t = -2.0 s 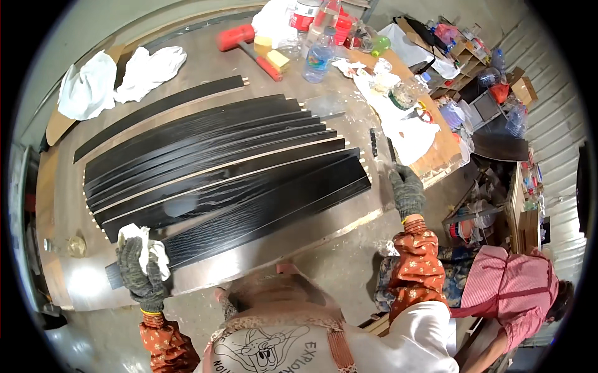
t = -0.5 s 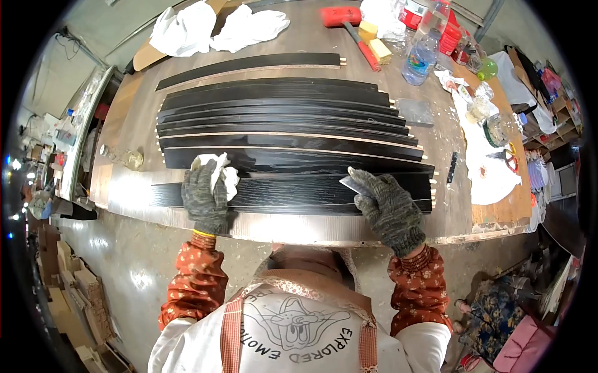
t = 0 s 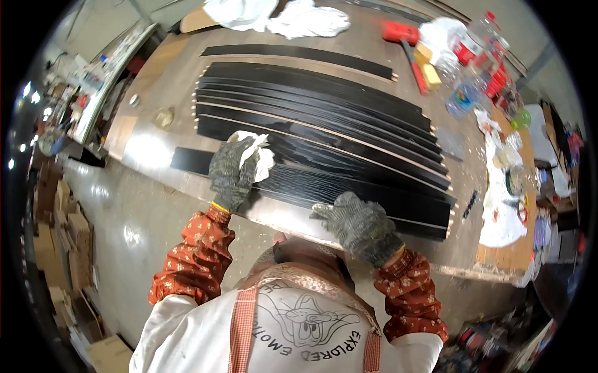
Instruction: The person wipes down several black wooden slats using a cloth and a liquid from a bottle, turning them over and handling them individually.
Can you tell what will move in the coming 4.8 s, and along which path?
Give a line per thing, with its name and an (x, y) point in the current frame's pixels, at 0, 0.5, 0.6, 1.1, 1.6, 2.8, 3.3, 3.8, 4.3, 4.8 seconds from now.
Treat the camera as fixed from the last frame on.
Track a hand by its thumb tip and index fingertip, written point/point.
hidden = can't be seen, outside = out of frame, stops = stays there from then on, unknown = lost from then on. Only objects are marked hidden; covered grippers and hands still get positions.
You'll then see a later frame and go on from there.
white wiping cloth: (256, 153) (178, 150) (185, 149) (187, 149) (178, 152) (180, 153) (177, 154) (165, 154) (294, 157) (298, 160)
thin dark scraper blade: (318, 215) (275, 177) (254, 171) (261, 174) hidden hidden hidden hidden hidden hidden
black wooden slat: (304, 187) (262, 178) (262, 177) (266, 178) (262, 176) (260, 170) (261, 171) (300, 184) (321, 190) (310, 186)
left hand: (241, 149)/(241, 138) (177, 147)/(167, 143) (198, 151)/(179, 143) (201, 158)/(184, 149) (184, 157)/(176, 153) (185, 158)/(180, 156) (184, 159)/(178, 156) (174, 155)/(171, 147) (293, 182)/(293, 158) (302, 183)/(299, 162)
right hand: (335, 218)/(329, 208) (284, 184)/(298, 176) (274, 179)/(282, 172) (272, 181)/(275, 171) (235, 164)/(243, 155) (207, 162)/(214, 157) (211, 165)/(213, 156) (279, 181)/(286, 175) (354, 219)/(369, 199) (362, 218)/(374, 202)

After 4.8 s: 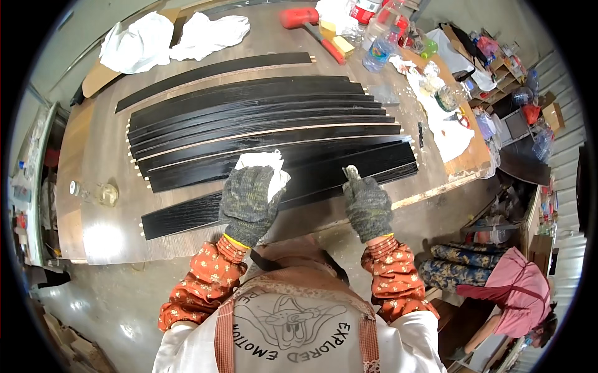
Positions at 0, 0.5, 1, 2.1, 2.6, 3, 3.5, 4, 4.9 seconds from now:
white wiping cloth: (266, 170) (266, 169) (264, 168) (283, 160) (304, 162) (301, 162) (299, 163) (353, 147) (221, 202)
thin dark scraper blade: hidden hidden (388, 170) (387, 154) (364, 158) (361, 158) (375, 164) (390, 146) (412, 119)
black wooden slat: (290, 186) (292, 187) (293, 185) (324, 173) (342, 174) (342, 175) (343, 176) (311, 183) (303, 185)
left hand: (279, 189)/(269, 170) (282, 191)/(270, 170) (277, 190)/(267, 171) (291, 182)/(284, 159) (317, 178)/(303, 161) (315, 179)/(299, 160) (315, 179)/(298, 162) (363, 163)/(348, 144) (240, 224)/(219, 197)
right hand: (345, 190)/(346, 172) (349, 186)/(353, 174) (389, 175)/(393, 168) (399, 158)/(395, 147) (384, 160)/(374, 152) (386, 159)/(379, 152) (391, 163)/(387, 157) (390, 134)/(383, 118) (369, 183)/(359, 145)

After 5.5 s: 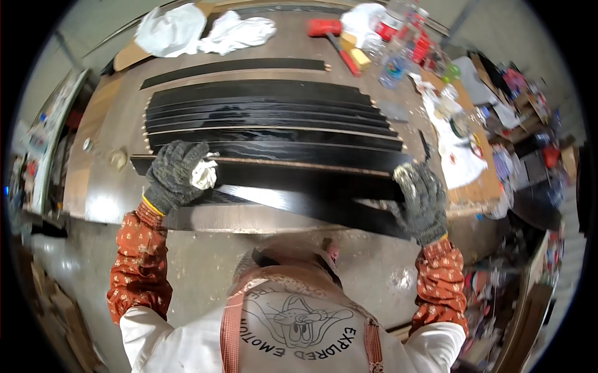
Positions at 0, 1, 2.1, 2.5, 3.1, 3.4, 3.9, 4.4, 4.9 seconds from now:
white wiping cloth: (204, 173) (209, 151) (323, 220) (319, 237) (301, 249) (310, 245) (178, 239) (169, 244) (148, 303)
black wooden slat: (276, 177) (285, 141) (267, 130) stops
black wooden slat: (304, 206) (297, 182) (392, 242) (389, 233) (376, 242) (350, 248) (260, 237) (150, 264) (202, 256)
left hand: (208, 175)/(207, 145) (210, 165)/(212, 136) (317, 229)/(325, 209) (314, 253)/(326, 223) (300, 264)/(303, 225) (313, 251)/(314, 220) (206, 250)/(194, 234) (188, 252)/(159, 243) (153, 304)/(139, 301)
right hand: (390, 198)/(394, 172) (331, 195)/(332, 171) (383, 239)/(387, 224) (379, 242)/(388, 228) (382, 244)/(385, 232) (357, 254)/(359, 241) (258, 219)/(249, 215) (207, 253)/(203, 243) (249, 228)/(243, 205)

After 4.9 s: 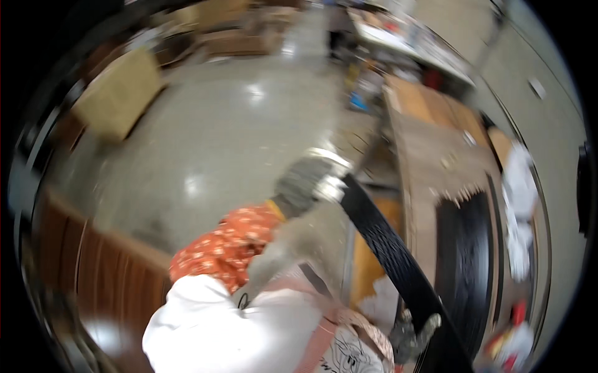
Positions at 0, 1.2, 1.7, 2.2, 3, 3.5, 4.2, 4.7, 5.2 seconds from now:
white wiping cloth: (330, 179) hidden hidden hidden (449, 355) outside outside outside hidden
black wooden slat: (402, 270) (435, 348) outside outside outside (436, 361) stops
left hand: (329, 185)/(332, 168) (458, 264)/(464, 249) (425, 369)/(446, 365) (418, 372)/(442, 371) (430, 341)/(459, 339) (425, 314)/(461, 306) (419, 299)/(454, 290) (414, 330)/(449, 322) (416, 323)/(449, 317)
right hand: (407, 304)/(424, 298) (449, 305)/(447, 294) (458, 323)/(455, 316) (450, 343)/(449, 337) (441, 306)/(446, 312) outside outside outside outside

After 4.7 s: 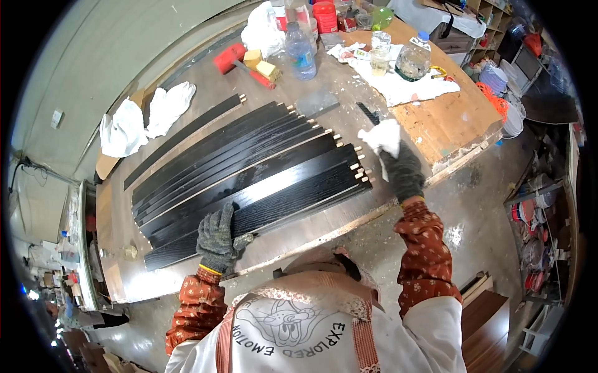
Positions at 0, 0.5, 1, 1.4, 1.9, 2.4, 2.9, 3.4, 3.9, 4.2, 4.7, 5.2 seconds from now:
white wiping cloth: (381, 137) (382, 126) (413, 113) (413, 113) (413, 113) (413, 113) (413, 113) (413, 113) (413, 113) (413, 113) (397, 114) (339, 135)
thin dark scraper blade: (366, 112) (366, 112) (362, 108) (359, 106) (364, 104) (361, 136) (345, 176) (350, 173) (349, 170) (366, 149) (378, 156) (378, 156)
left hand: (253, 237)/(228, 204) (247, 238)/(224, 208) (300, 221)/(280, 186) (301, 220)/(279, 187) (302, 218)/(280, 185) (324, 214)/(305, 172) (333, 204)/(320, 166) stops
right hand: (377, 150)/(386, 143) (375, 143)/(384, 130) (364, 116)/(364, 98) (367, 110)/(368, 106) (371, 113)/(376, 104) (368, 141)/(360, 131) (355, 187)/(351, 171) (359, 182)/(355, 169) (360, 176)/(356, 161) (370, 159)/(368, 146) (395, 125)/(400, 100) (355, 145)/(351, 134)

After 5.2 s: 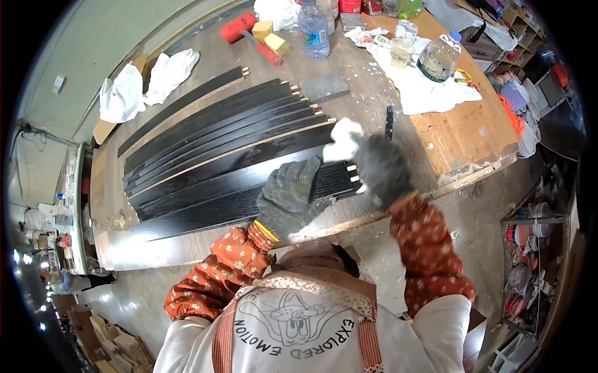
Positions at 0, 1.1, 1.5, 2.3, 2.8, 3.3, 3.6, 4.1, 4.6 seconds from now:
white wiping cloth: (343, 140) (182, 193) (364, 173) (316, 143) (278, 132) (227, 179) (193, 185) (109, 222) (79, 234)
small clear bottle with white cap: (112, 221) (112, 221) (112, 221) (112, 221) (112, 221) (112, 221) (115, 220) (140, 212) (134, 221)
black wooden slat: (250, 201) (220, 211) (209, 215) (181, 221) (173, 219) (155, 226) (118, 231) stops
left hand: (330, 200)/(315, 157) (234, 228)/(216, 194) (233, 228)/(223, 191) (225, 227)/(206, 195) (228, 232)/(215, 193) (115, 235)/(102, 247) (118, 217)/(103, 224) (140, 221)/(128, 203) (130, 224)/(122, 206)
right hand: (360, 140)/(358, 127) (264, 198)/(264, 183) (389, 157)/(405, 144) (354, 135)/(368, 115) (339, 136)/(346, 111) (295, 176)/(289, 155) (260, 180)/(264, 159) (185, 205)/(182, 190) (151, 222)/(152, 207)

